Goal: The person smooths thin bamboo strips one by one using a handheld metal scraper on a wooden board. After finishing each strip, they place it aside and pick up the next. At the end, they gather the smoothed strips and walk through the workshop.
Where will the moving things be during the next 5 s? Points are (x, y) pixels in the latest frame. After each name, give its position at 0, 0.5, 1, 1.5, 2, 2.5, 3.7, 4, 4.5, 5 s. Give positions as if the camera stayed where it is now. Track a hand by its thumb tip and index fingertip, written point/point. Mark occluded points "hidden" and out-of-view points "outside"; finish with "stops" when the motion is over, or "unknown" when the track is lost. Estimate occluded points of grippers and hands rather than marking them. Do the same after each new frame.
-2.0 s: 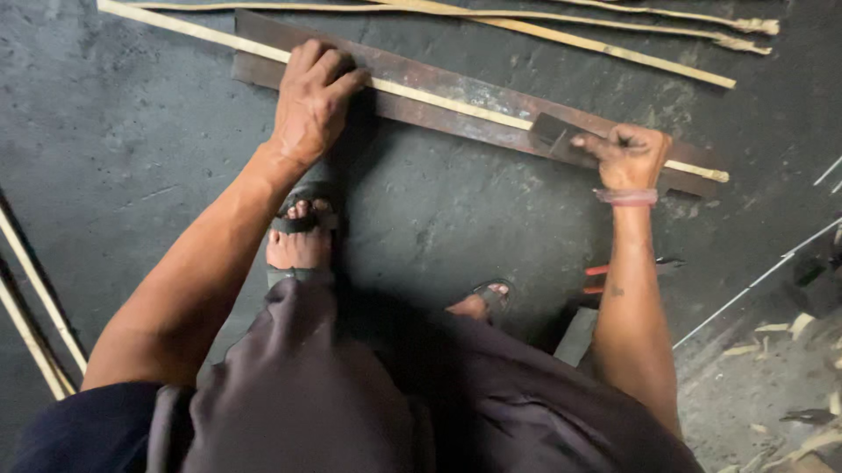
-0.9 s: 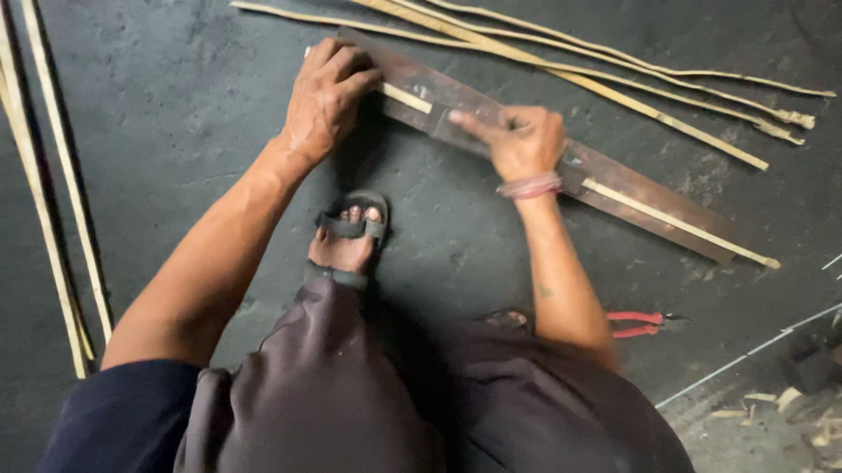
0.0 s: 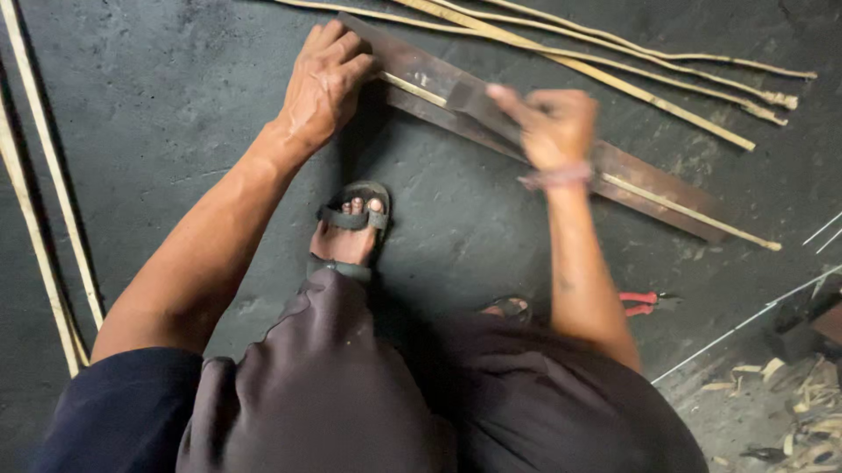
handheld metal scraper: (524, 129) (535, 144) (568, 141) (553, 159) (495, 119) (639, 162) (612, 173) (737, 222) (784, 242) (736, 221)
thin bamboo strip: (539, 147) (541, 144) (548, 152) (554, 152) (554, 152) (558, 152) (532, 150) (519, 142) hidden hidden
left hand: (365, 78)/(370, 74) (366, 78)/(375, 70) (368, 89)/(373, 77) (370, 80)/(378, 66) (364, 81)/(375, 67) (373, 90)/(385, 84) (455, 131)/(478, 125) (394, 92)/(409, 93) unknown
right hand: (496, 91)/(525, 138) (497, 115)/(550, 148) (549, 106)/(579, 147) (515, 115)/(557, 150) (448, 79)/(506, 118) (619, 129)/(660, 172) (580, 150)/(608, 174) (726, 201)/(744, 228) (777, 220)/(790, 249) (734, 205)/(751, 235)

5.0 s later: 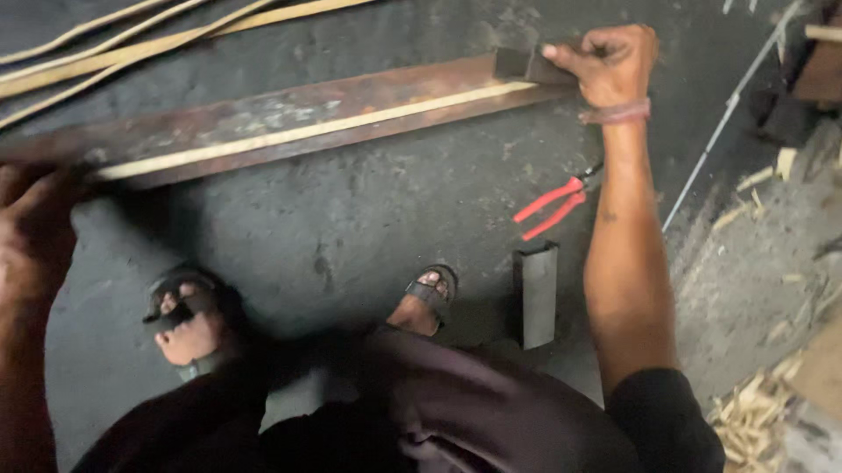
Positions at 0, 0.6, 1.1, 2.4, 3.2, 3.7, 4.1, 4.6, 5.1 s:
handheld metal scraper: (568, 66) (421, 102) (368, 125) (159, 163) (333, 251) (334, 266) (329, 229) (331, 233) (333, 234)
thin bamboo strip: hidden (201, 149) (227, 144) (255, 151) (306, 127) (350, 145) (188, 198) outside outside
right hand: (553, 49)/(596, 70) (378, 84)/(436, 99) (320, 106)/(360, 124) (87, 147)/(205, 155) (271, 257)/(333, 253) (279, 257)/(333, 257) (295, 222)/(348, 233) (299, 221)/(344, 224) (289, 236)/(328, 229)

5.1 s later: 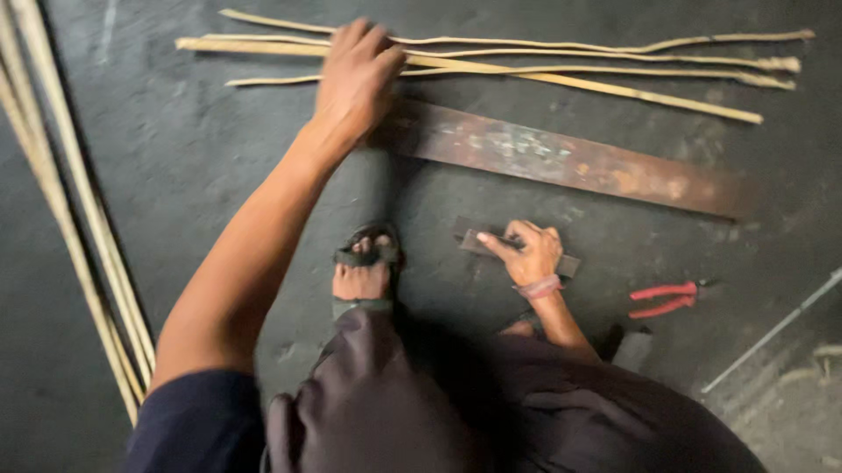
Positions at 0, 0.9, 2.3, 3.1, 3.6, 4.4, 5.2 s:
handheld metal scraper: (517, 251) (523, 252) (802, 186) (781, 195) (734, 174) (775, 193) (675, 159)
thin wavy bamboo strip: (517, 42) (521, 156) (518, 161) (492, 146) (486, 146) (502, 158) (440, 134)
left hand: (382, 79)/(386, 67) (491, 150)/(498, 136) (441, 145)/(448, 141) (445, 144)/(450, 140) (446, 147)/(462, 140) (456, 139)/(468, 137) (452, 154)/(467, 135)
right hand: (482, 238)/(511, 245) (484, 241)/(516, 250) (798, 166)/(818, 173) (787, 177)/(816, 216) (721, 163)/(743, 179) (771, 171)/(799, 209) (653, 147)/(688, 176)

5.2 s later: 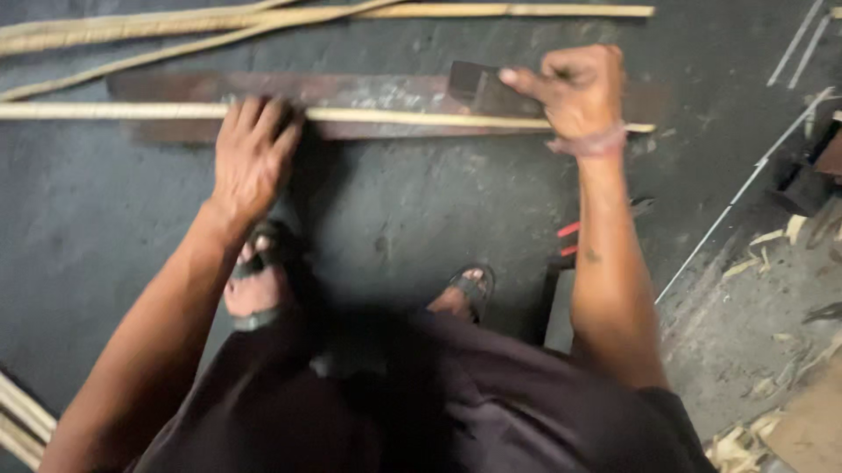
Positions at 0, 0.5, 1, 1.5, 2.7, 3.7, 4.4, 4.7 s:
handheld metal scraper: (537, 95) (629, 117) (662, 118) (577, 116) (450, 121) (353, 115) (279, 115) (176, 118)
thin wavy bamboo strip: (309, 114) (404, 128) (413, 129) (323, 120) (323, 120) (366, 114) (359, 121) (381, 115)
left hand: (294, 141)/(304, 115) (276, 141)/(291, 134) (261, 139)/(273, 127) (273, 129)/(278, 120) (172, 134)/(174, 123) (171, 138)/(175, 120) (124, 124)/(114, 109) (125, 121)/(115, 103)
right hand: (510, 85)/(556, 110) (617, 104)/(644, 126) (652, 96)/(675, 127) (559, 104)/(587, 130) (419, 96)/(468, 121) (304, 99)/(363, 121) (200, 94)/(285, 114) (105, 105)/(213, 118)

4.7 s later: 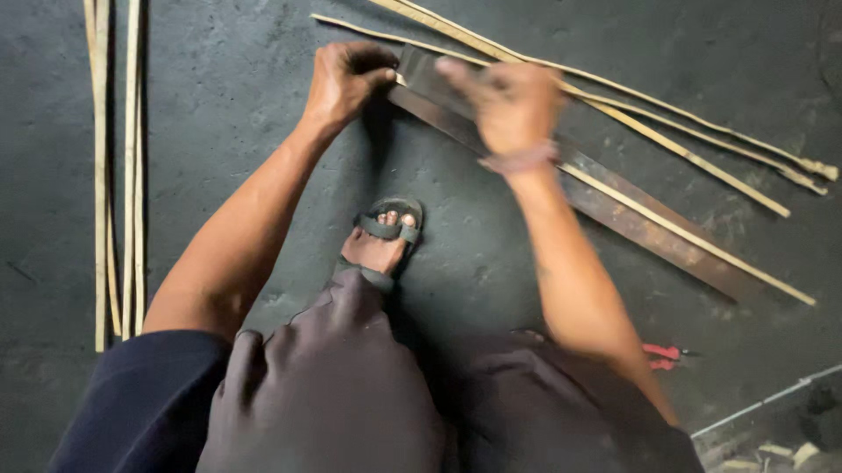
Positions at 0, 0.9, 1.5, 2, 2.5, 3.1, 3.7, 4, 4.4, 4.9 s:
handheld metal scraper: (480, 105) (586, 191) (524, 173) (651, 228) (633, 172) (601, 163) (629, 184) (547, 155) (665, 230) (626, 217)
thin wavy bamboo strip: (579, 175) (572, 184) (579, 196) (580, 190) (617, 197) (626, 195) (631, 207) (618, 204) (597, 197) (589, 201)
left hand: (389, 73)/(391, 58) (382, 89)/(382, 83) (389, 84)/(385, 74) (387, 86)/(384, 72) (412, 113)/(436, 92) (410, 116)/(439, 79) (431, 105)/(439, 97) (429, 112)/(437, 100) (423, 100)/(433, 96) (402, 96)/(415, 95)
right hand: (453, 73)/(495, 117) (555, 163)/(587, 193) (474, 142)/(522, 174) (645, 200)/(666, 240) (627, 135)/(652, 189) (574, 126)/(607, 171) (612, 147)/(632, 192) (517, 125)/(554, 159) (659, 193)/(671, 233) (600, 187)/(624, 222)

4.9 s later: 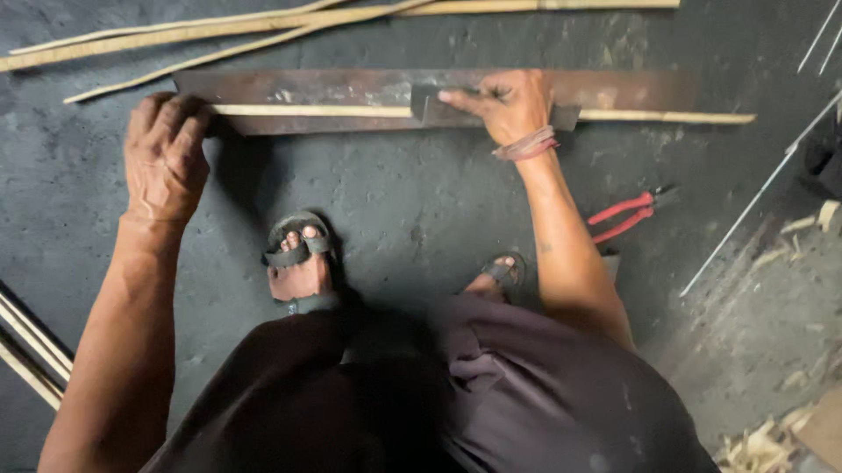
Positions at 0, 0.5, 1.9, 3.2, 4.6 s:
handheld metal scraper: (495, 109) (503, 203) (695, 81) (527, 97) (691, 93)
thin wavy bamboo strip: (454, 113) (460, 110) (450, 102) (339, 112) (409, 100)
left hand: (195, 126)/(206, 118) (386, 132)/(405, 108) (296, 119)/(303, 113) (316, 144)/(322, 115) (271, 123)/(283, 116)
right hand: (452, 94)/(497, 115) (466, 197)/(506, 205) (688, 66)/(713, 86) (470, 83)/(530, 106) (672, 69)/(715, 100)

